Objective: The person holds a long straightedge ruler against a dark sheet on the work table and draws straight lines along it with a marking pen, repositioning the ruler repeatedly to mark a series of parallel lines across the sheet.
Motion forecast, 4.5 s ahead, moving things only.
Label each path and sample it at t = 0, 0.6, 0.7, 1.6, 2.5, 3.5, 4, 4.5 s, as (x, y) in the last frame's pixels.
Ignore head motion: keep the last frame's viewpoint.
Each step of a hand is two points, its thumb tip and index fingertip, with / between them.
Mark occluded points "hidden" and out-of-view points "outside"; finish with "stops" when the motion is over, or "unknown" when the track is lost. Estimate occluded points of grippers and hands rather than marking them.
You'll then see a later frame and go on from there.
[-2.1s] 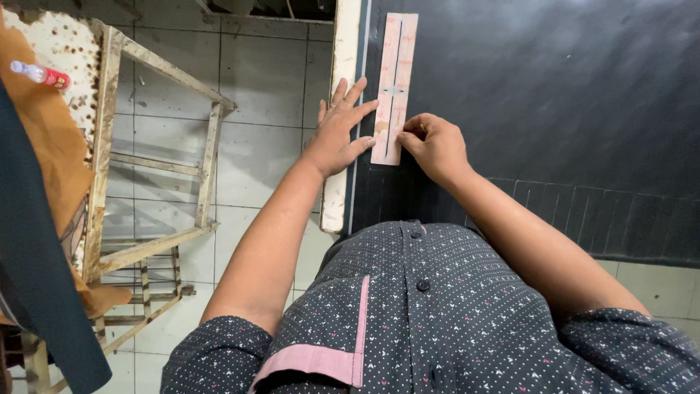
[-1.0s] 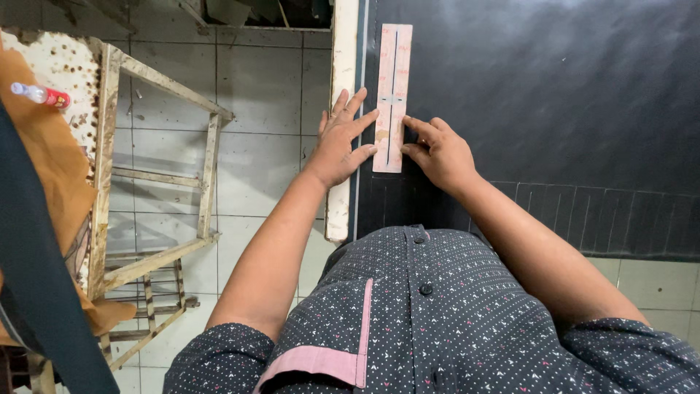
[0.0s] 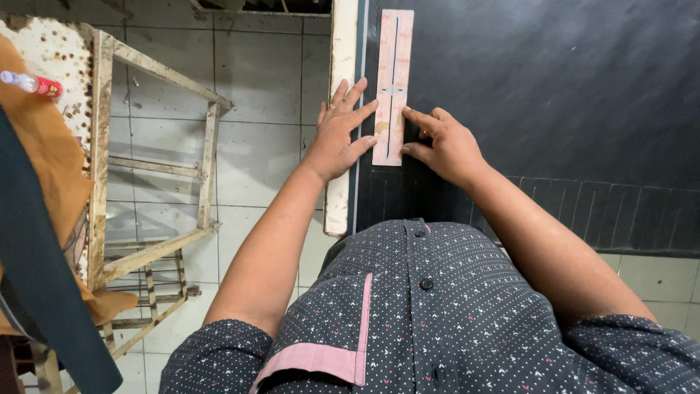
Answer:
thin marking pen: hidden hidden hidden hidden hidden hidden (409, 164) (385, 166)
left hand: (373, 144)/(379, 106) (374, 145)/(378, 107) (374, 145)/(379, 107) (428, 177)/(428, 156) (418, 121)/(390, 92) (389, 120)/(394, 98) (393, 143)/(388, 101) (381, 147)/(389, 98)
right hand: (406, 152)/(405, 108) (405, 152)/(405, 109) (405, 152)/(405, 109) (375, 139)/(379, 137) (382, 51)/(381, 59) (414, 13)/(420, 15) (411, 169)/(415, 164) (396, 180)/(389, 170)

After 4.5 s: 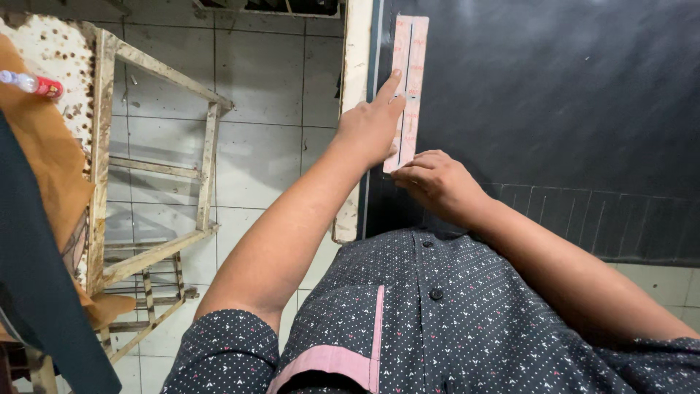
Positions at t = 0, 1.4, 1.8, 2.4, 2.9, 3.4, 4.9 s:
pink slotted ruler template: (407, 95) (405, 100) (405, 101) (422, 102) (432, 99) stops
thin marking pen: (394, 173) (416, 27) hidden hidden hidden hidden hidden
left hand: (388, 152)/(398, 104) (387, 157)/(391, 111) (384, 155)/(391, 112) (398, 155)/(411, 108) (405, 157)/(421, 105) (408, 157)/(422, 106) (408, 150)/(422, 107)
right hand: (405, 187)/(398, 177) (418, 27)/(419, 21) (409, 90)/(413, 93) (443, 155)/(449, 120) (437, 177)/(444, 125) stops

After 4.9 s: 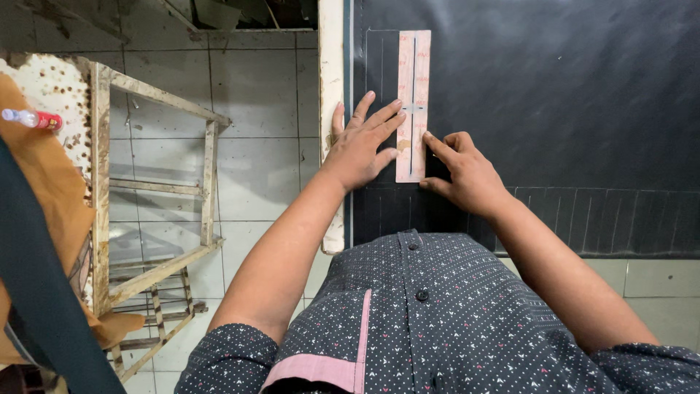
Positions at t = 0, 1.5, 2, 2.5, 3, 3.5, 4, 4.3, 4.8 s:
thin marking pen: hidden (418, 31) (436, 47) (431, 180) (413, 185) (417, 174) (429, 61) (421, 41) (446, 119)
right hand: (425, 186)/(427, 134) (422, 15)/(429, 13) (440, 47)/(442, 45) (435, 186)/(436, 180) (418, 192)/(419, 184) (420, 180)/(424, 174) (430, 62)/(435, 59) (424, 45)/(428, 40) (453, 94)/(451, 101)

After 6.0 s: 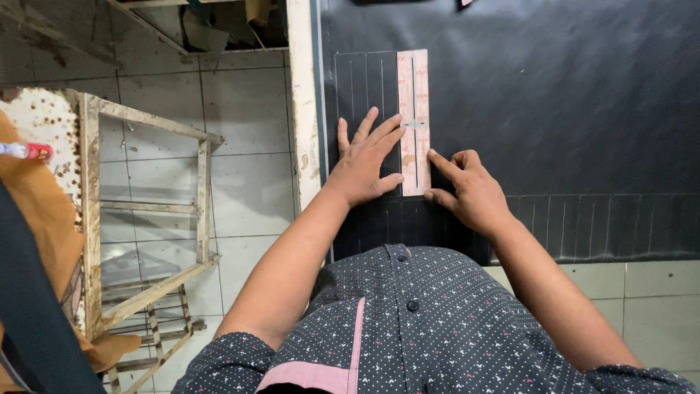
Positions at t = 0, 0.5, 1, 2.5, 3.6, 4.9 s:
thin marking pen: hidden hidden hidden (410, 50) (436, 195) (428, 92)
left hand: (399, 181)/(402, 130) (399, 180)/(402, 129) (397, 182)/(405, 132) (409, 162)/(413, 140) (403, 185)/(420, 130) (400, 187)/(404, 138)
right hand: (428, 196)/(432, 152) (427, 196)/(431, 151) (426, 197)/(430, 153) (415, 36)/(415, 36) (439, 199)/(441, 194) (428, 92)/(433, 90)

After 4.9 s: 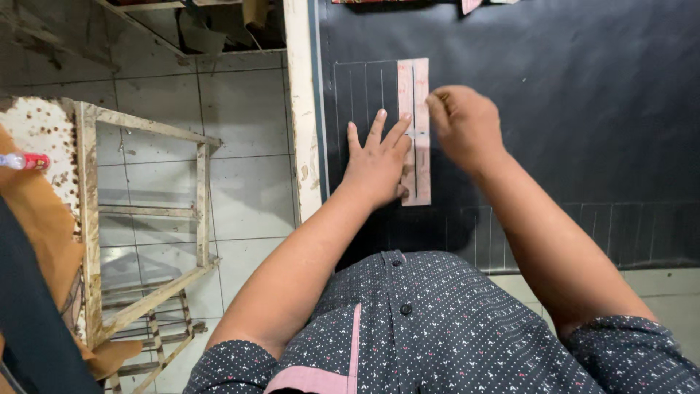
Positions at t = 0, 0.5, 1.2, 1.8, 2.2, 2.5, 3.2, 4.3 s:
pink slotted ruler template: (415, 134) (415, 134) (414, 132) (407, 130) (401, 132) (404, 131) (441, 128) (439, 128)
thin marking pen: (429, 100) (418, 84) (524, 190) (519, 185) (515, 189) (517, 189) (485, 182) (465, 181)
left hand: (401, 194)/(405, 144) (402, 194)/(404, 144) (406, 186)/(404, 138) (400, 177)/(398, 133) (393, 179)/(391, 136) (397, 177)/(394, 135) (423, 179)/(426, 130) (424, 186)/(428, 138)
right hand: (429, 100)/(433, 97) (420, 87)/(424, 83) (522, 184)/(530, 167) (518, 183)/(526, 165) (510, 190)/(519, 170) (513, 190)/(522, 172) (474, 196)/(482, 164) (451, 204)/(454, 163)

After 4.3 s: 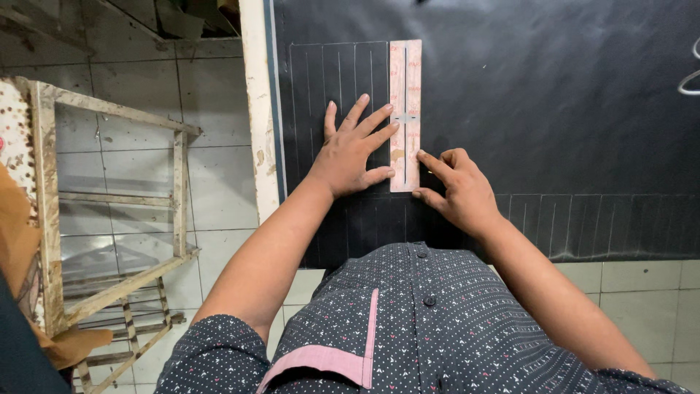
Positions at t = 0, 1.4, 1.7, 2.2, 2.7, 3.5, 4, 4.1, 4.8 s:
thin marking pen: (431, 172) (436, 152) (431, 81) (400, 40) (426, 42) (427, 194) (403, 195) (413, 183) (419, 73)
right hand: (417, 195)/(420, 153) (438, 154)/(435, 144) (446, 67)/(443, 66) (410, 27)/(407, 27) (430, 37)/(435, 32) (433, 202)/(432, 194) (412, 205)/(408, 195) (422, 195)/(418, 186) (420, 81)/(424, 76)

